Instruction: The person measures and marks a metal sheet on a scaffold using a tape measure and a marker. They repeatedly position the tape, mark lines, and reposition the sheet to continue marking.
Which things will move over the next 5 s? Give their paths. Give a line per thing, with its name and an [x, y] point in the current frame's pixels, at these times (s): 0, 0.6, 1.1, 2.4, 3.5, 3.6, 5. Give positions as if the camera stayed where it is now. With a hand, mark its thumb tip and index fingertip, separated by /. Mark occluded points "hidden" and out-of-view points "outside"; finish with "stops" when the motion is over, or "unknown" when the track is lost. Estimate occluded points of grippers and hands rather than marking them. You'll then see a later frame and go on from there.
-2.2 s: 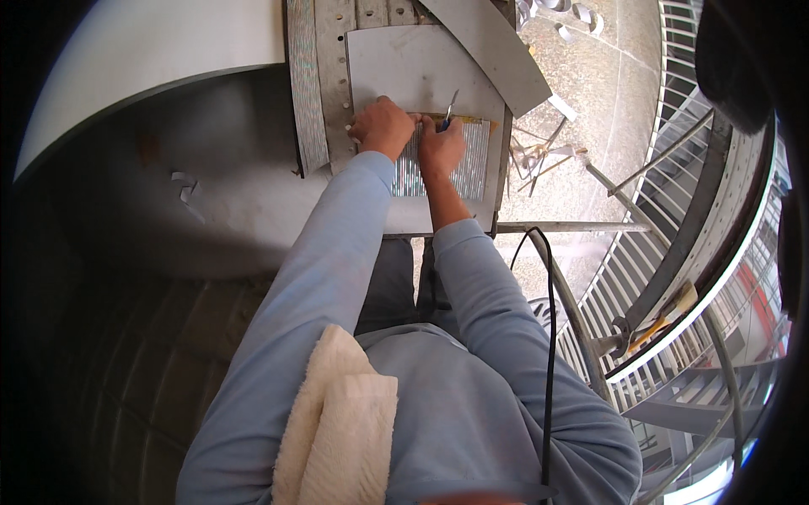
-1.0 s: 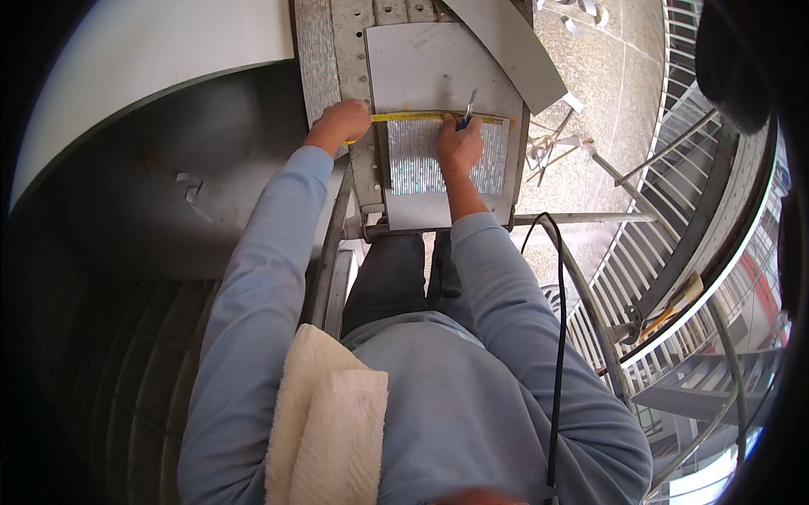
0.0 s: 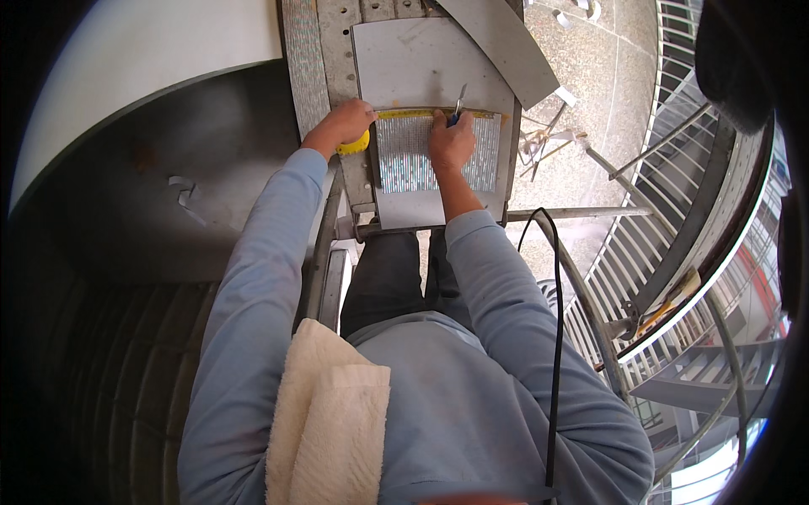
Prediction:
yellow tape measure: [354, 143] [369, 150] stops

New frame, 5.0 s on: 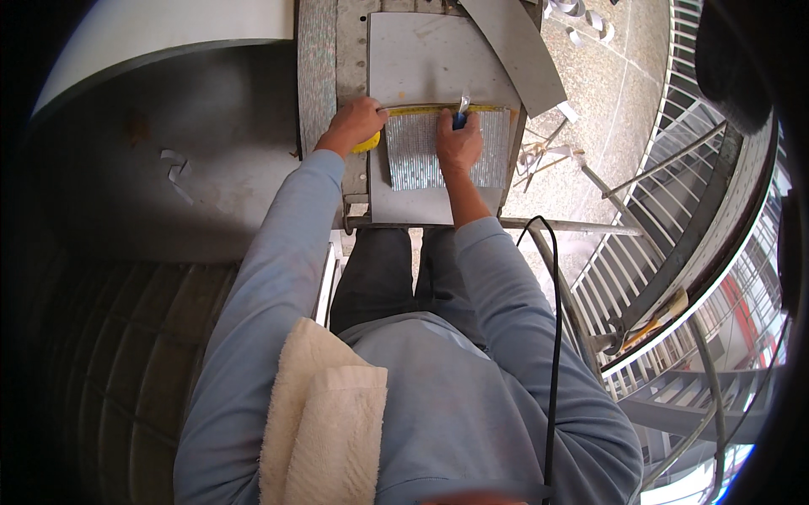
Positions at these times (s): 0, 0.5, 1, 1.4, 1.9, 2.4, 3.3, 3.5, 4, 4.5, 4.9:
blue-handled utility knife: [460, 117] [453, 119] [428, 125] [409, 142] stops
right hand: [444, 111]/[459, 123] [438, 111]/[451, 124] [414, 119]/[426, 128] [402, 135]/[410, 133] [401, 137]/[407, 133] [400, 135]/[407, 135] [400, 136]/[406, 134] [399, 135]/[409, 134] [403, 136]/[413, 134] stops

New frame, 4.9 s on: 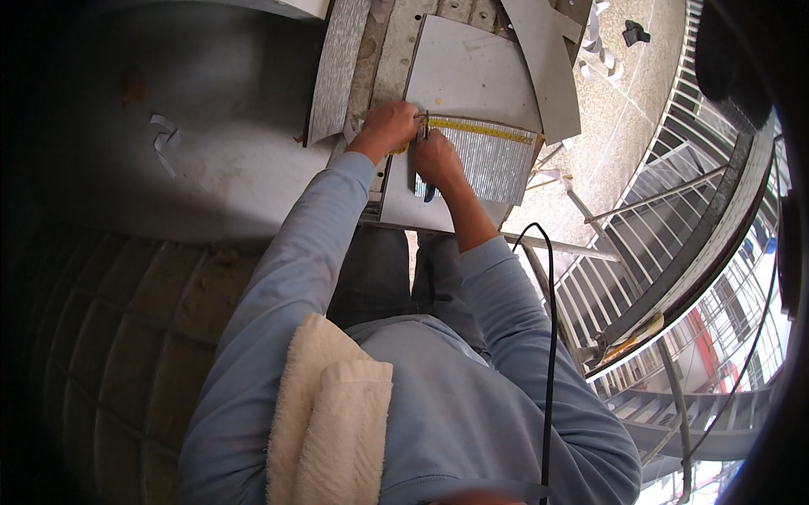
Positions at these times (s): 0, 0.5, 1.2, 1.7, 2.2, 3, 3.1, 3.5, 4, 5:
yellow tape measure: [398, 149] [399, 148] [402, 156] [402, 159] [402, 155] [417, 54] stops
blue-handled utility knife: [429, 150] [437, 146] [426, 152] [425, 154] [424, 168] [543, 150] [515, 158] [548, 156] [562, 167] [475, 257]
ribbed silver foil sheet: [473, 160] [475, 163] [479, 164] [479, 163] [482, 166] [510, 178] [518, 188] [549, 204] [564, 219] [564, 219]
curved gray sheet strip: [546, 59] [546, 59] [546, 59] [546, 59] [546, 59] [546, 59] [546, 59] [546, 59] [544, 95] [466, 123]
left hand: [422, 120]/[410, 120] [421, 122]/[410, 121] [421, 120]/[404, 120] [418, 123]/[405, 121] [417, 121]/[403, 120] [478, 99]/[482, 78] [489, 144]/[499, 122] [490, 158]/[501, 131] [485, 158]/[502, 130] [450, 110]/[445, 104]
right hand: [423, 146]/[427, 143] [430, 145]/[430, 145] [423, 144]/[428, 146] [420, 147]/[425, 147] [420, 157]/[424, 159] [530, 140]/[536, 148] [502, 149]/[512, 155] [543, 133]/[546, 146] [569, 143]/[564, 145] [464, 250]/[472, 239]

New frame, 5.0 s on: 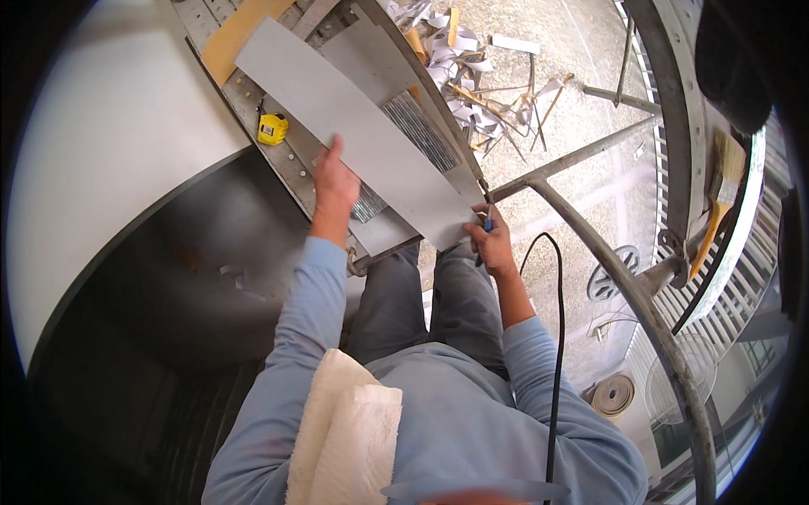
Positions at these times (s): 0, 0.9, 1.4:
blue-handled utility knife: [485, 225] [497, 206] [476, 175]
curved gray sheet strip: [358, 130] [389, 128] [389, 128]
left hand: [337, 134]/[343, 130] [399, 147]/[350, 120] [402, 148]/[354, 123]
right hand: [467, 225]/[471, 210] [486, 204]/[494, 199] [462, 172]/[472, 176]

